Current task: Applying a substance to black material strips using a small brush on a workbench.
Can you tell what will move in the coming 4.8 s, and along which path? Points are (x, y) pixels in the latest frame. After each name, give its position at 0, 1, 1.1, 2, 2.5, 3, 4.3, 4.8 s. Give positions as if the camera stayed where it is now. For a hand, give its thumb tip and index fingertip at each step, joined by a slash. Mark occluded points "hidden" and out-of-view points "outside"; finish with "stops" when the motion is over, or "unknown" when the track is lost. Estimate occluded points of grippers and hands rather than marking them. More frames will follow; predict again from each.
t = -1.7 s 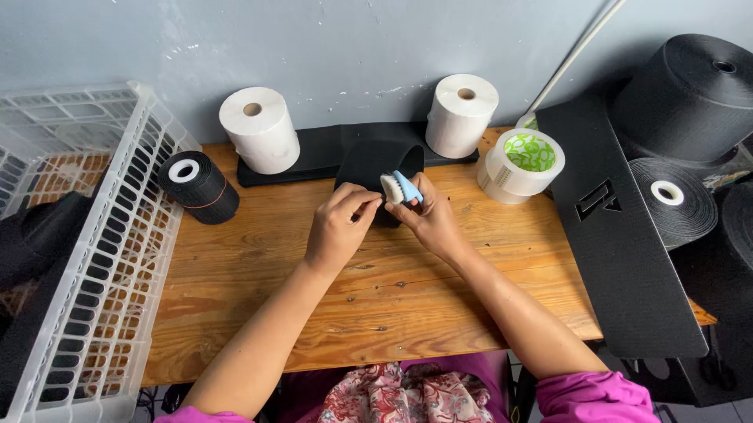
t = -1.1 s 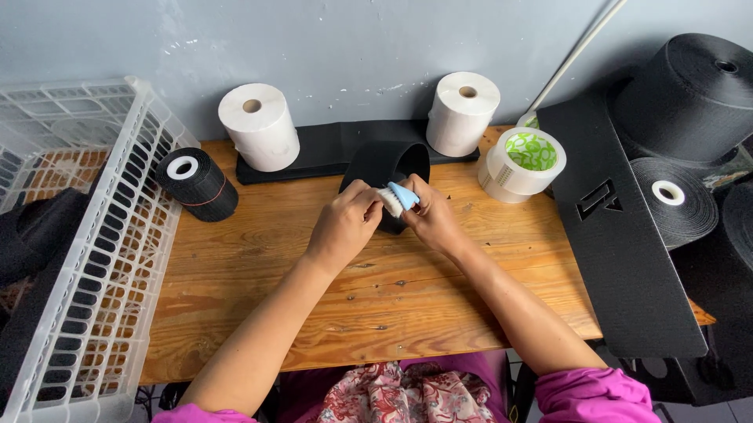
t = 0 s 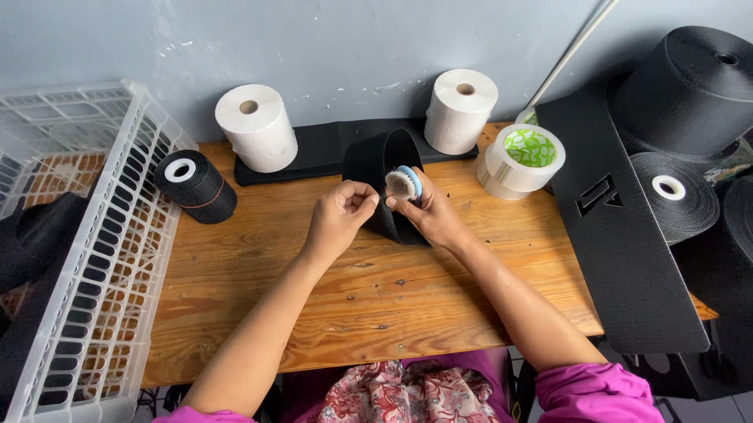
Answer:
small light-blue brush with white bristles: (406, 184) (400, 194) (403, 192) (401, 193) (423, 169) (425, 163) (431, 149) (409, 166)
wide black fabric strip: (379, 174) (387, 179) (387, 179) (380, 174) (368, 182) (371, 177) (371, 183) (354, 177)
left hand: (374, 199)/(376, 196) (374, 204)/(375, 202) (371, 200)/(375, 200) (373, 202)/(374, 203) (355, 193)/(360, 206) (372, 197)/(375, 193) (363, 205)/(358, 185) (348, 190)/(291, 154)
right hand: (385, 199)/(400, 195) (387, 207)/(402, 202) (388, 206)/(406, 202) (387, 206)/(402, 202) (400, 184)/(405, 177) (405, 178)/(409, 170) (402, 173)/(420, 171) (387, 194)/(412, 188)

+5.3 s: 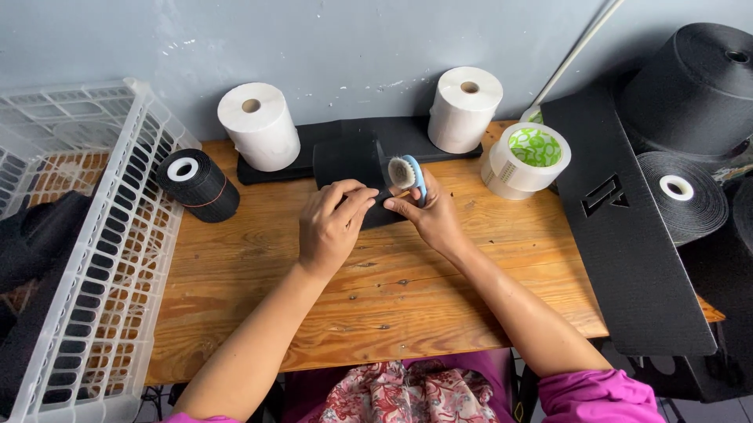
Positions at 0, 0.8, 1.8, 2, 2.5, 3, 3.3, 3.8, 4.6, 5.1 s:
small light-blue brush with white bristles: (408, 174) (396, 199) (438, 153) (442, 149) (428, 151) (394, 182) (428, 154) (379, 197) (397, 209) (482, 126)
wide black fabric strip: (353, 172) (354, 167) (369, 174) (367, 172) (359, 182) (347, 180) (344, 177) (333, 172) (340, 171) (349, 167)
left hand: (372, 199)/(375, 193) (374, 197)/(374, 200) (397, 371)/(428, 379) (412, 345)/(415, 349) (375, 201)/(366, 188) (356, 188)/(357, 171) (336, 186)/(339, 169) (361, 217)/(359, 191) (365, 233)/(369, 202) (356, 227)/(366, 219)
right hand: (391, 201)/(406, 188) (391, 208)/(406, 208) (405, 179)/(437, 182) (408, 179)/(436, 180) (400, 182)/(426, 182) (408, 190)/(413, 176) (441, 168)/(457, 159) (395, 206)/(406, 196) (410, 213)/(422, 201) (497, 143)/(488, 145)

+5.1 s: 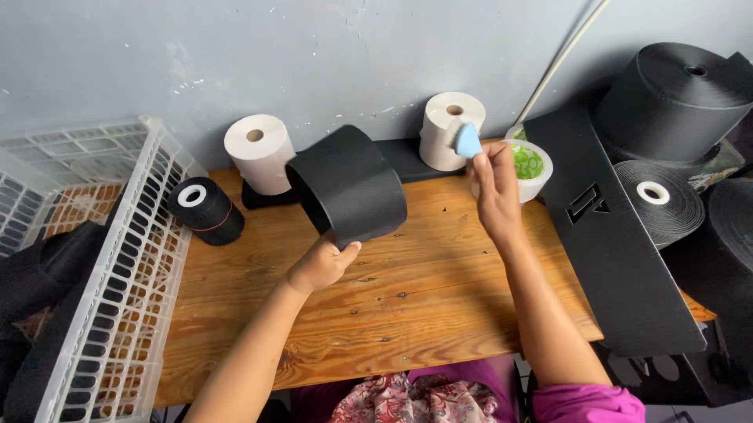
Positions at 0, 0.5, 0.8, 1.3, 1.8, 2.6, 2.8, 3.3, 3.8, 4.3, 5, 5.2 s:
small light-blue brush with white bristles: (468, 142) (381, 229) (398, 187) (424, 160) (399, 194) (394, 177) (404, 180) (386, 202) (401, 180) (418, 179) (383, 233) (418, 188)
wide black fabric strip: (349, 186) (367, 204) (361, 206) (350, 193) (357, 207) (363, 210) (361, 205) (341, 190) (343, 195) (337, 185) stops
left hand: (357, 241)/(367, 234) (330, 217)/(374, 213) (315, 221)/(328, 212) (334, 218)/(350, 192) (338, 219)/(352, 194) (345, 215)/(360, 193) (343, 218)/(358, 200) (326, 209)/(338, 184) (326, 212)/(339, 191) (325, 209)/(342, 192) (321, 214)/(334, 195) (325, 217)/(341, 202)
right hand: (483, 157)/(475, 159) (398, 236)/(400, 220) (409, 199)/(419, 188) (428, 180)/(448, 182) (407, 210)/(426, 206) (406, 195)/(421, 190) (410, 197)/(428, 194) (400, 213)/(408, 205) (408, 197)/(424, 197) (428, 194)/(445, 190) (399, 236)/(404, 227) (431, 198)/(433, 192)

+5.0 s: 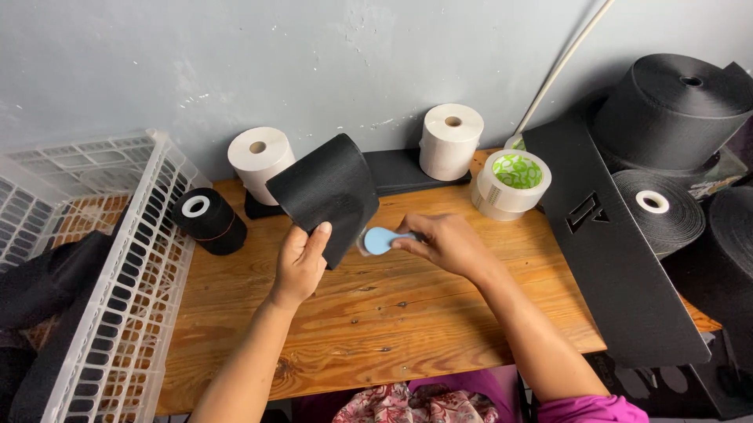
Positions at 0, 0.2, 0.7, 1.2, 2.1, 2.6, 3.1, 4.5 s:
small light-blue brush with white bristles: (379, 241) (412, 195) (396, 200) (423, 163) (434, 165) (413, 203) (406, 207) (371, 233)
wide black fabric strip: (327, 195) (328, 196) (342, 201) (338, 202) (326, 192) (340, 199) (345, 207) (343, 199)
left hand: (316, 223)/(329, 204) (320, 226)/(336, 210) (325, 227)/(335, 204) (319, 224)/(326, 200) (325, 227)/(331, 201) (341, 233)/(342, 208) (351, 238)/(355, 218) (350, 244)/(357, 227)
right hand: (395, 243)/(400, 234) (425, 205)/(427, 199) (412, 211)/(410, 215) (433, 182)/(448, 192) (436, 185)/(451, 195) (392, 209)/(400, 209) (396, 211)/(412, 217) (377, 248)/(391, 239)

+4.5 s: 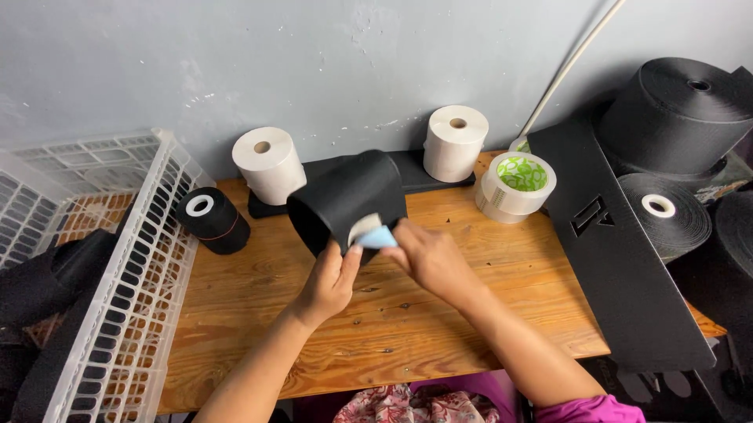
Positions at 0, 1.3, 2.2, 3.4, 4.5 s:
small light-blue brush with white bristles: (375, 236) (435, 190) (438, 182) (435, 145) (379, 208)
wide black fabric strip: (348, 202) (324, 231) (315, 241) (338, 224) (324, 209)
left hand: (355, 246)/(362, 230) (332, 247)/(344, 224) (337, 263)/(345, 237) (341, 253)/(355, 242) (321, 213)/(328, 193)
right hand: (382, 251)/(395, 242) (417, 214)/(416, 215) (449, 201)/(446, 217) (422, 177)/(409, 188) (391, 220)/(407, 221)

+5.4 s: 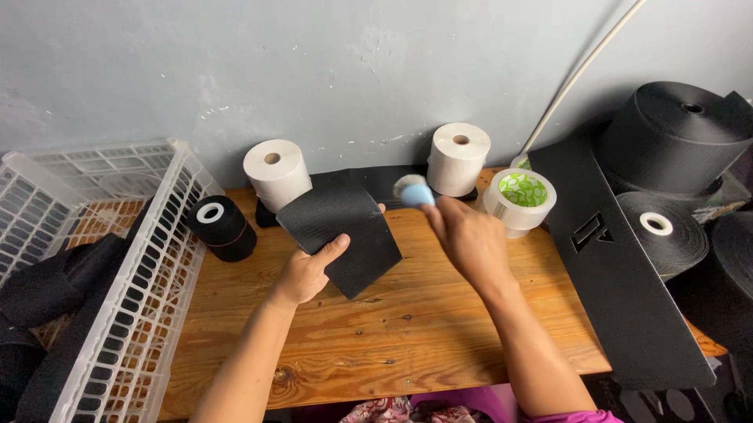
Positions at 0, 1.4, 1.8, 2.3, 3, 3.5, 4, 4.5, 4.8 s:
small light-blue brush with white bristles: (415, 194) (382, 238) (392, 231) (410, 208) (436, 183) (411, 212) (400, 212) (420, 199) (410, 210)
wide black fabric strip: (342, 229) (339, 230) (342, 231) (343, 233) (347, 234) (352, 239) stops
left hand: (341, 236)/(351, 213) (345, 235)/(356, 215) (346, 239)/(358, 220) (346, 243)/(358, 224) (349, 244)/(359, 223) (358, 249)/(368, 232) (371, 240)/(374, 238) (372, 241)/(377, 234) (368, 237)/(373, 231)
right hand: (425, 209)/(445, 223) (398, 245)/(408, 257) (409, 236)/(418, 253) (424, 220)/(423, 241) (444, 198)/(438, 212) (398, 220)/(412, 229) (400, 222)/(416, 233) (419, 221)/(423, 228) (405, 223)/(420, 229)

